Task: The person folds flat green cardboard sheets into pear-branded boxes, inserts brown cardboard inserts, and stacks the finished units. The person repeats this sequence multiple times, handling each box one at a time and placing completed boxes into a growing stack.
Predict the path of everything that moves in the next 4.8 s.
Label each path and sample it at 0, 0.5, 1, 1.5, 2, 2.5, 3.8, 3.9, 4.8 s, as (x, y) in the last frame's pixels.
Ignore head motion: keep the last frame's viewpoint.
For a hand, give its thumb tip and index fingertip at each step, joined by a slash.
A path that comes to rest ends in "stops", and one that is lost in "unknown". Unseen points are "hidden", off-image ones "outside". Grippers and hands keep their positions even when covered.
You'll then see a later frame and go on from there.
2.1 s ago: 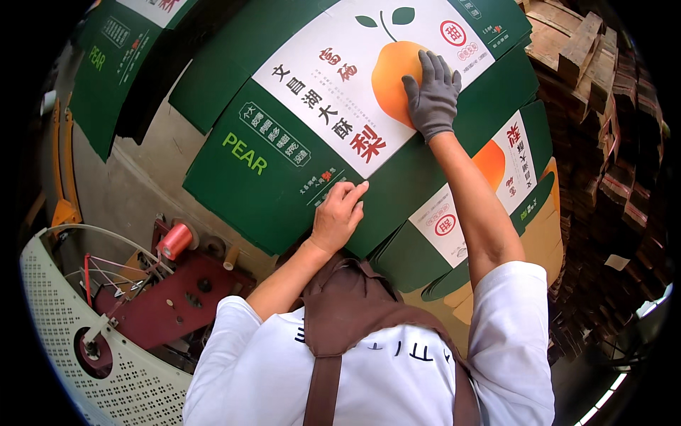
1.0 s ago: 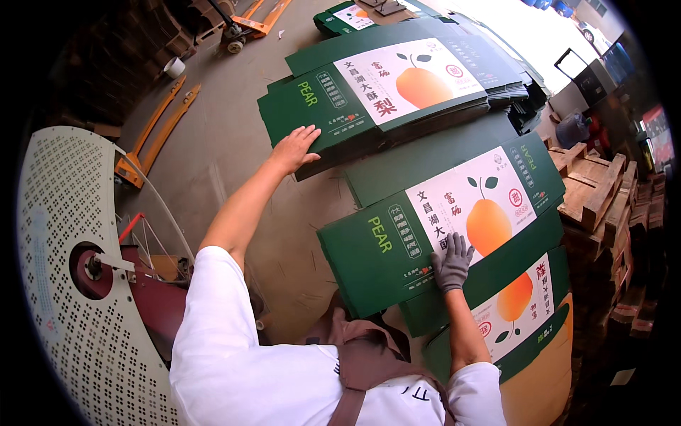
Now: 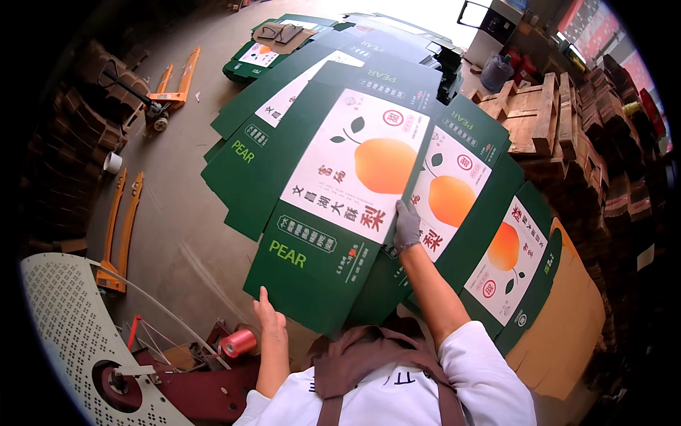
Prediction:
green pear-printed box body sheet: (356, 165) (429, 199) (426, 189) (444, 194) (444, 194) (444, 194) (444, 194) (444, 194) (429, 218)
green box lid sheet with brown back: (564, 319) (564, 319) (564, 319) (557, 334) (561, 338) (572, 334) (526, 280) (523, 274) (506, 267)
left hand: (264, 286)/(259, 283) (321, 278)/(315, 275) (301, 268)/(296, 271) (429, 325)/(420, 327) (416, 309)/(413, 309) (415, 308)/(412, 310) (444, 315)/(442, 310) (443, 317)/(442, 313) (429, 291)/(432, 276)
right hand: (401, 200)/(398, 196) (459, 241)/(456, 242) (465, 252)/(463, 257) (528, 373)/(526, 377) (530, 372)/(528, 377) (558, 375)/(553, 382) (525, 214)/(528, 212) (522, 200)/(528, 200) (528, 179)/(532, 180)

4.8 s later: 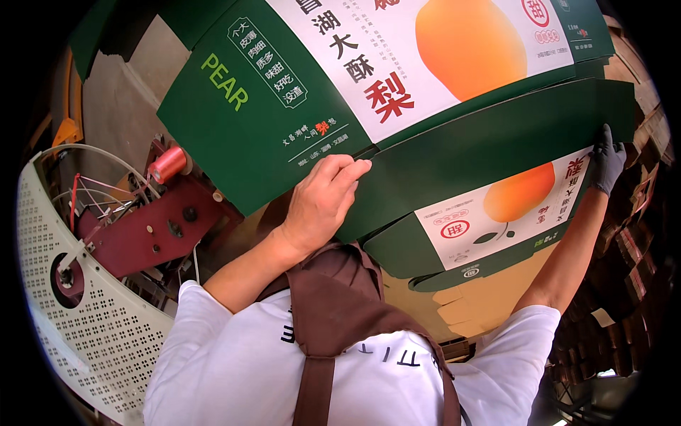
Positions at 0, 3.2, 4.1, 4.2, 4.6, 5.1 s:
green pear-printed box body sheet: (410, 48) (459, 4) (430, 11) (427, 7) (433, 18) outside
green box lid sheet with brown back: (500, 202) (501, 182) (504, 192) stops
left hand: (350, 186)/(365, 164) (346, 179)/(366, 156) (347, 182)/(368, 158) (350, 181)/(371, 157) (361, 164)/(376, 141) unknown
right hand: (604, 123)/(605, 129) (592, 116)/(605, 129) (553, 26)/(574, 23) (549, 22)/(572, 20) (417, 47)/(456, 21) (359, 92)/(396, 57)

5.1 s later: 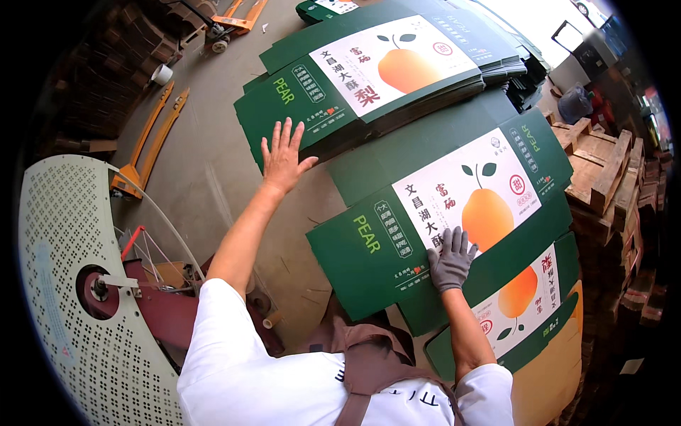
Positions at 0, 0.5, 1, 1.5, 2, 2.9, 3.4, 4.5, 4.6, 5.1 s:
green pear-printed box body sheet: (394, 64) (388, 61) (408, 148) (476, 230) (479, 201) stops
green box lid sheet with brown back: (548, 373) (548, 373) (548, 373) (548, 373) (548, 373) (531, 410) (529, 405) (548, 367) (552, 358) (538, 309)
left hand: (313, 158)/(302, 126) (303, 150)/(304, 128) (288, 252)/(266, 222) (322, 243)/(324, 239) (326, 230)/(325, 228) (423, 331)/(416, 329) (427, 332)/(422, 329) (445, 309)/(445, 304) (436, 316)/(435, 309) (428, 332)/(428, 326)
right hand: (430, 252)/(450, 232) (435, 251)/(456, 231) (445, 188)/(434, 179) (488, 276)/(487, 273) (490, 241)/(484, 241) (481, 421)/(477, 425) outside (454, 357)/(458, 350) (494, 325)/(497, 317) (558, 233)/(561, 235)

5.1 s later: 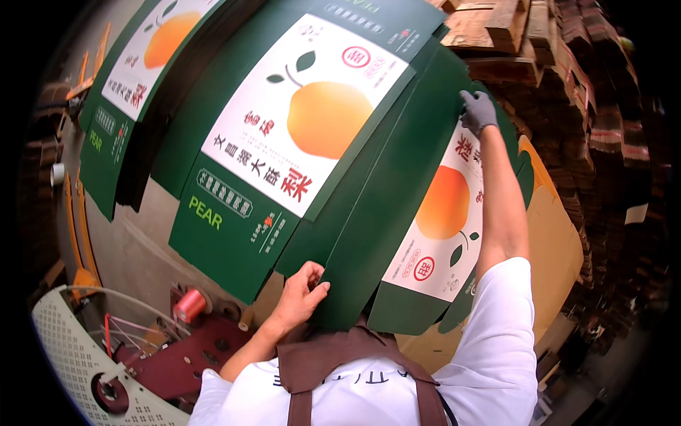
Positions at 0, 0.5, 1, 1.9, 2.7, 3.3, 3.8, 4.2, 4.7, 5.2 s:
green pear-printed box body sheet: (303, 112) (303, 112) (301, 148) (299, 154) (287, 127) (300, 104) (300, 102) (299, 101) (303, 94) (291, 97)
green box lid sheet with brown back: (438, 213) (428, 208) (433, 207) (442, 210) (435, 203) (432, 199) (433, 201) (433, 203) (428, 198) (438, 201)
left hand: (326, 285)/(323, 279) (312, 260)/(309, 249) (303, 252)/(306, 229) (303, 254)/(308, 226) (301, 256)/(307, 228) (300, 255)/(307, 230) (300, 255)/(307, 230) (301, 256)/(307, 231) (300, 254)/(307, 230) (303, 261)/(309, 235)
right hand: (461, 90)/(469, 92) (465, 84)/(472, 90) (473, 79)/(477, 81) (486, 89)/(479, 76) (464, 81)/(476, 86) (460, 85)/(481, 86) (459, 85)/(481, 86) (457, 85)/(477, 86) (421, 58)/(434, 44) (390, 49)/(404, 31)

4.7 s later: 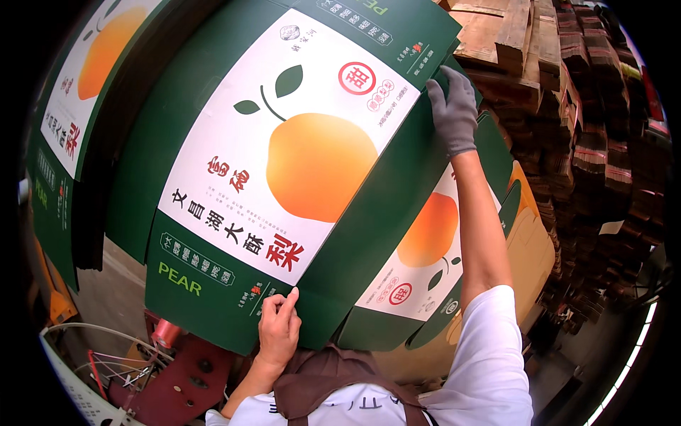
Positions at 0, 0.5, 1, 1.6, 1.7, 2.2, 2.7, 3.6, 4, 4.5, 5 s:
green pear-printed box body sheet: (287, 147) (270, 153) (250, 186) (250, 186) (250, 186) (250, 186) (250, 186) hidden hidden hidden hidden
green pear-printed box body sheet: (90, 77) (90, 77) (90, 77) (90, 77) (84, 67) (88, 65) (112, 159) (303, 140) (281, 131) (290, 158) (290, 158)
green box lid sheet with brown back: (529, 256) (529, 256) (529, 256) (529, 256) (529, 256) (529, 256) (529, 256) (529, 256) (529, 256) (514, 313) (505, 303)
left hand: (291, 313)/(296, 291) (295, 319)/(299, 296) (281, 298)/(274, 288) (93, 230)/(74, 207) (90, 232)/(72, 207) (88, 228)/(77, 205) (138, 338)/(107, 333) (180, 290)/(183, 280) (181, 310)/(164, 299) (430, 323)/(443, 312) (424, 323)/(438, 309)
right hand: (429, 84)/(446, 67) (391, 67)/(410, 45) (255, 247)/(259, 208) (269, 252)/(277, 212) (267, 247)/(274, 207) (272, 241)/(281, 202) (183, 153)/(182, 153) (365, 180)/(363, 181) (423, 306)/(421, 302) (475, 329)/(473, 332) (480, 327)/(477, 323)

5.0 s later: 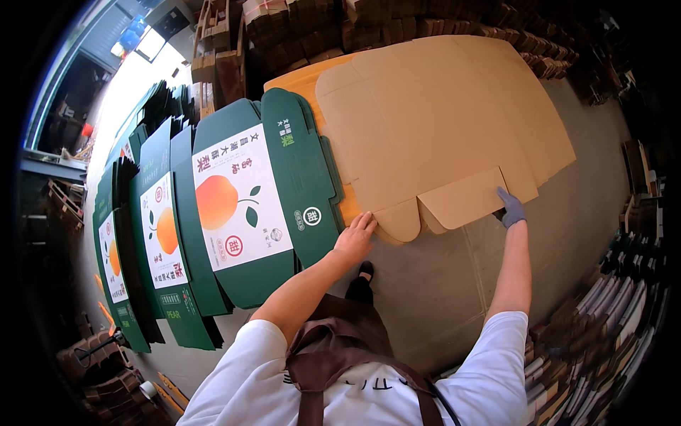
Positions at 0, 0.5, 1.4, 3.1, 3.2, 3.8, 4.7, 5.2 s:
green pear-printed box body sheet: (162, 231) (162, 231) (162, 231) (178, 251) (178, 251) (180, 252) (166, 233) (166, 229)
green box lid sheet with brown back: (426, 138) (368, 4) (190, 209) (241, 209) (241, 208) (248, 205) (205, 210) (199, 210)
left hand: (370, 246)/(373, 222) (257, 210)/(265, 206) (215, 283)/(213, 283) (212, 293)/(202, 279) (212, 293)/(202, 279) (211, 292)/(204, 279) stops
right hand: (498, 188)/(497, 188) (365, 96)/(372, 60) (211, 151)/(223, 145) (218, 112)/(223, 106) (219, 113)/(222, 107) (223, 106)/(227, 103) (210, 127)/(218, 112) (209, 131)/(219, 114)

